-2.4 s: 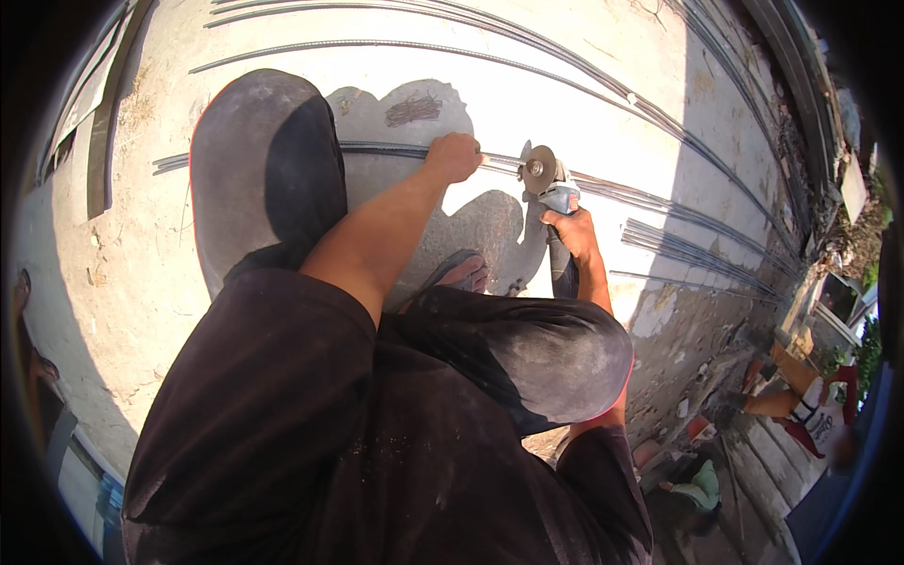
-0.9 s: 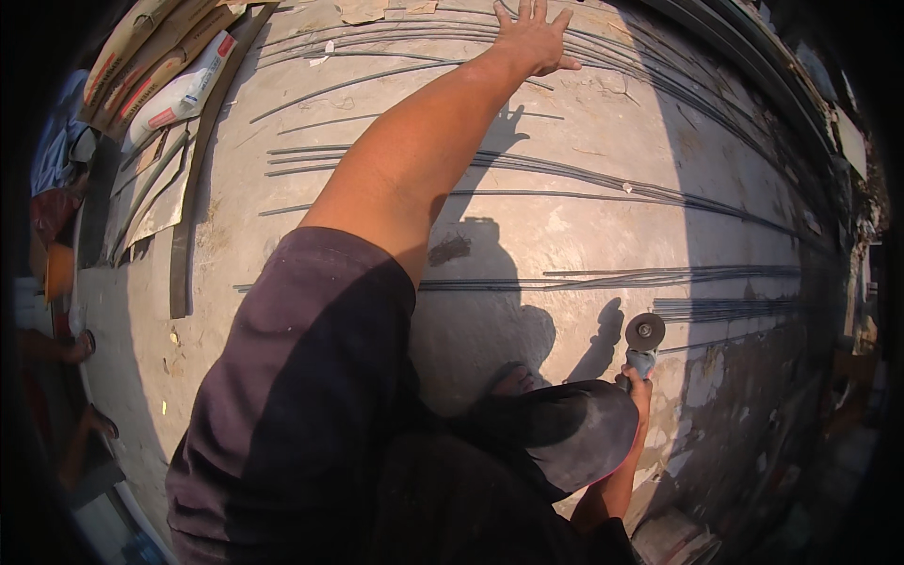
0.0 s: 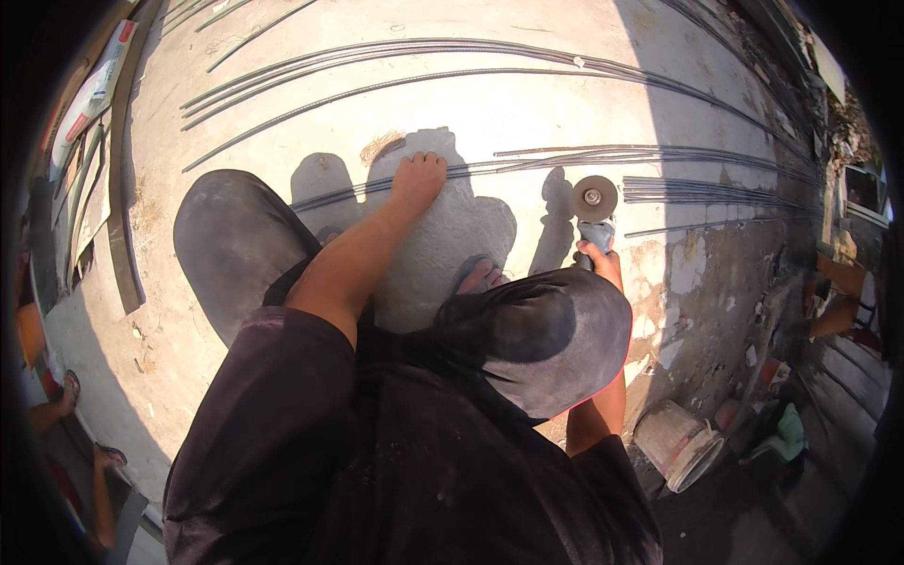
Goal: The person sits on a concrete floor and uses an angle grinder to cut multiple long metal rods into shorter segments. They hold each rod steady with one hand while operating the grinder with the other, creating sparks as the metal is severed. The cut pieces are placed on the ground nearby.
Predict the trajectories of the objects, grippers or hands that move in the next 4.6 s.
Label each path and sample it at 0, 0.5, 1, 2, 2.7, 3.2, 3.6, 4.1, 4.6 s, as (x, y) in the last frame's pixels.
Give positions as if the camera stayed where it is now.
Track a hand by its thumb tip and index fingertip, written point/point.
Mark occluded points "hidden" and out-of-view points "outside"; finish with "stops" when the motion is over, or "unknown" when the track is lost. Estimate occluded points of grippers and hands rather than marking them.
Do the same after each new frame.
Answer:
angle grinder: (596, 234) (608, 255) (601, 242) (551, 224) (549, 210) stops
steel rebar rod: (360, 192) (374, 190) (385, 208) (377, 215) (359, 220) (342, 221) stops
left hand: (432, 179)/(435, 170) (443, 171)/(432, 169) (472, 193)/(444, 205) stops
right hand: (583, 245)/(582, 248) (594, 263)/(593, 263) (590, 253)/(592, 253) (543, 244)/(552, 237) (541, 225)/(550, 224) (544, 224)/(550, 218) (547, 230)/(554, 226) (544, 222)/(552, 216) (546, 225)/(553, 218)

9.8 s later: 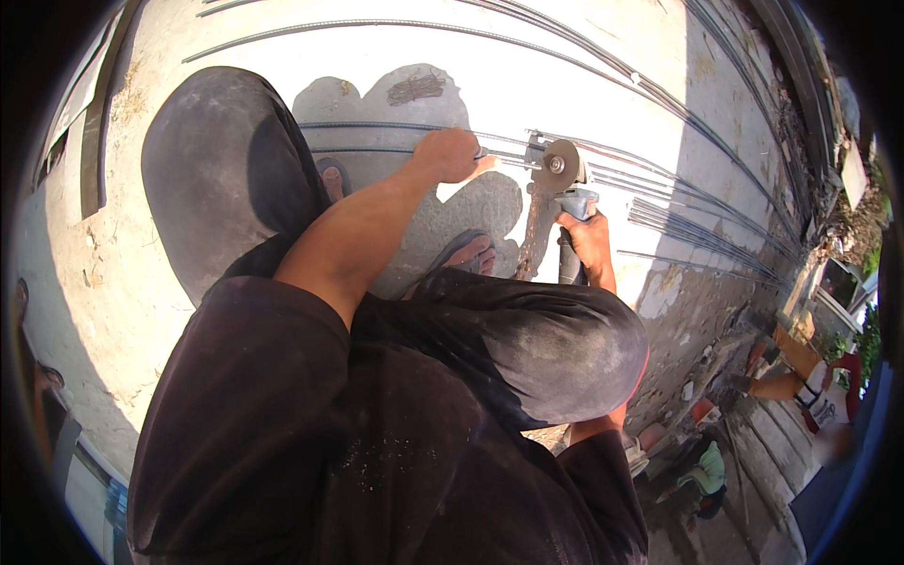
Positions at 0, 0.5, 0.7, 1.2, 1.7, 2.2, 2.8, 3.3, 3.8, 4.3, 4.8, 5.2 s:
angle grinder: (573, 205) (578, 209) (579, 212) (587, 199) (591, 208) (591, 199) (697, 302) (618, 306) (599, 280) (561, 218) (559, 223) (554, 222)
steel rebar rod: (379, 150) (381, 148) (383, 148) (383, 143) (385, 141) (385, 139) (419, 84) outside outside outside hidden hidden
steel rebar rod: (384, 124) (384, 124) (384, 124) (384, 124) (384, 124) (384, 124) (384, 124) (384, 124) (401, 128) (387, 171) (382, 169) (384, 161)
left hand: (496, 160)/(464, 163) (499, 161)/(466, 162) (499, 160)/(467, 159) (504, 154)/(476, 148) (508, 153)/(479, 150) (509, 149)/(478, 148) (578, 87)/(534, 91) outside (464, 136)/(456, 121) (480, 178)/(456, 175) (482, 176)/(457, 173) (481, 168)/(456, 167)
right hand: (561, 216)/(565, 214) (563, 220)/(568, 217) (563, 225)/(569, 221) (572, 208)/(576, 209) (575, 218)/(580, 216) (575, 210)/(580, 207) (683, 291)/(682, 289) (607, 303)/(602, 304) (583, 278)/(583, 276) (550, 233)/(555, 225) (548, 238)/(553, 228) (544, 237)/(551, 228)

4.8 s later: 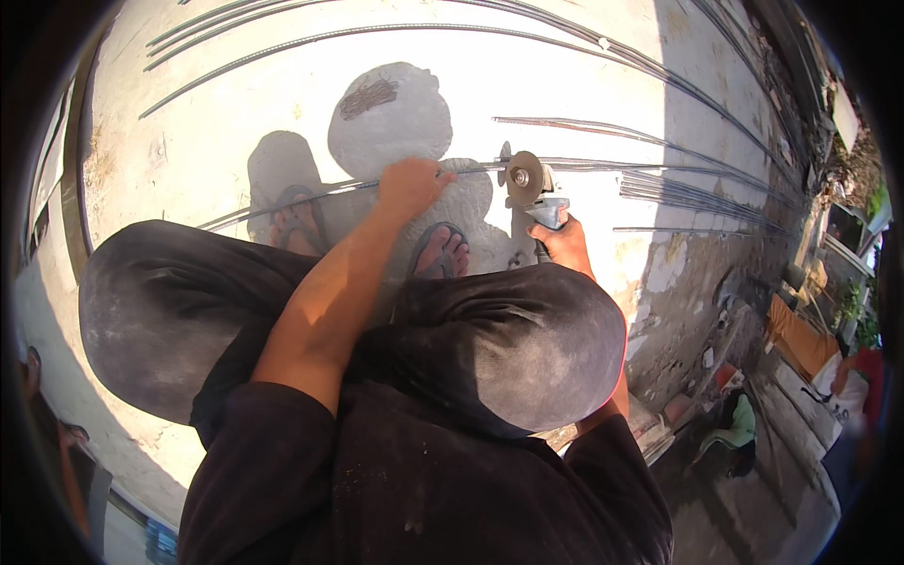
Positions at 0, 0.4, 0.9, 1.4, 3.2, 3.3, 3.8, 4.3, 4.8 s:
angle grinder: (544, 212) (538, 211) (536, 206) (538, 193) (540, 197) (540, 195) stops
right hand: (534, 230)/(539, 217) (529, 229)/(536, 217) (528, 224)/(536, 213) (527, 210)/(537, 200) (529, 215)/(537, 204) (529, 214)/(538, 203) stops

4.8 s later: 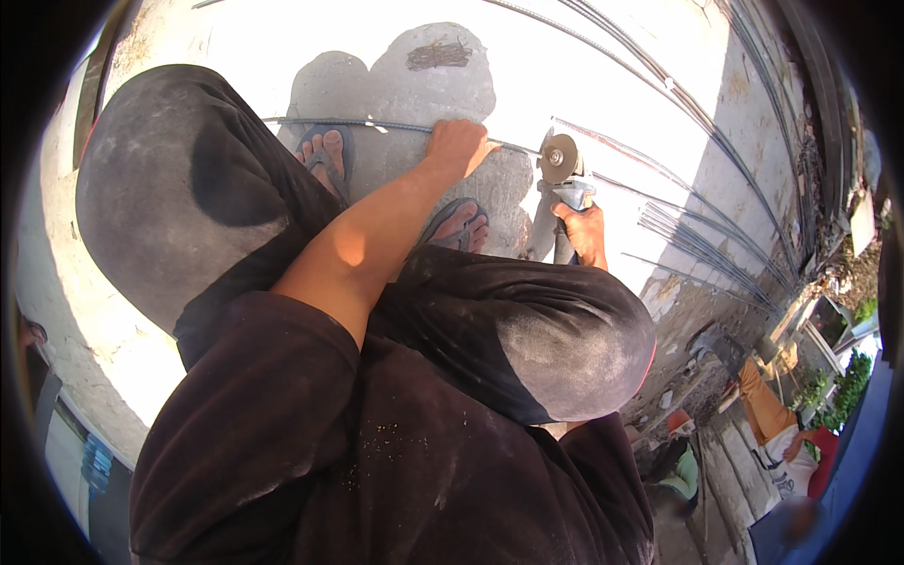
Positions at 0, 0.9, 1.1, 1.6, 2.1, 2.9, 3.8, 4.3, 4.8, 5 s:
angle grinder: (571, 195) (572, 196) (571, 199) (571, 195) (572, 195) (659, 293) (614, 318) (581, 328) (655, 442) (719, 494)
steel rebar rod: (398, 126) (400, 125) (400, 124) (399, 124) (400, 125) (428, 69) hidden hidden hidden hidden
left hand: (497, 149)/(473, 144) (499, 149)/(474, 145) (499, 147)/(474, 143) (498, 148)/(474, 143) (499, 147)/(475, 142) (572, 97)/(531, 90) outside outside (196, 282)/(194, 253) (135, 356)/(133, 329)
right hand: (556, 208)/(564, 201) (558, 207)/(564, 201) (557, 211)/(562, 203) (557, 208)/(562, 199) (557, 208)/(561, 201) (650, 287)/(645, 283) (615, 311)/(605, 307) (579, 324)/(571, 320) (653, 439)/(645, 435) (720, 495)/(712, 487)

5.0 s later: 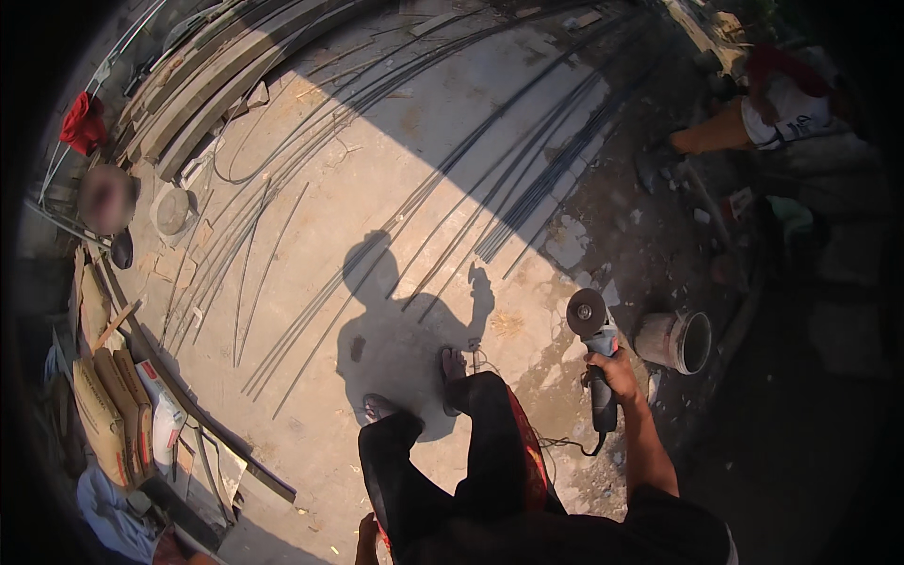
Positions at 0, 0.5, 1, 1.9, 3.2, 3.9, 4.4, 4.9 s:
angle grinder: (600, 350) (674, 273) (699, 228) (660, 148) (518, 200) (479, 208) (477, 209) (450, 212)
left hand: (382, 510)/(376, 508) (462, 395)/(440, 395) (534, 280)/(522, 292) (566, 332)/(561, 338) (407, 227)/(397, 219) (404, 220)/(401, 216) (406, 222)/(401, 219) (397, 240)/(394, 239)
right hand: (589, 356)/(590, 353) (665, 276)/(663, 274) (693, 228)/(690, 225) (656, 147)/(655, 146) (512, 203)/(518, 207) (475, 213)/(479, 214) (473, 215)/(476, 217) (452, 223)/(453, 219)

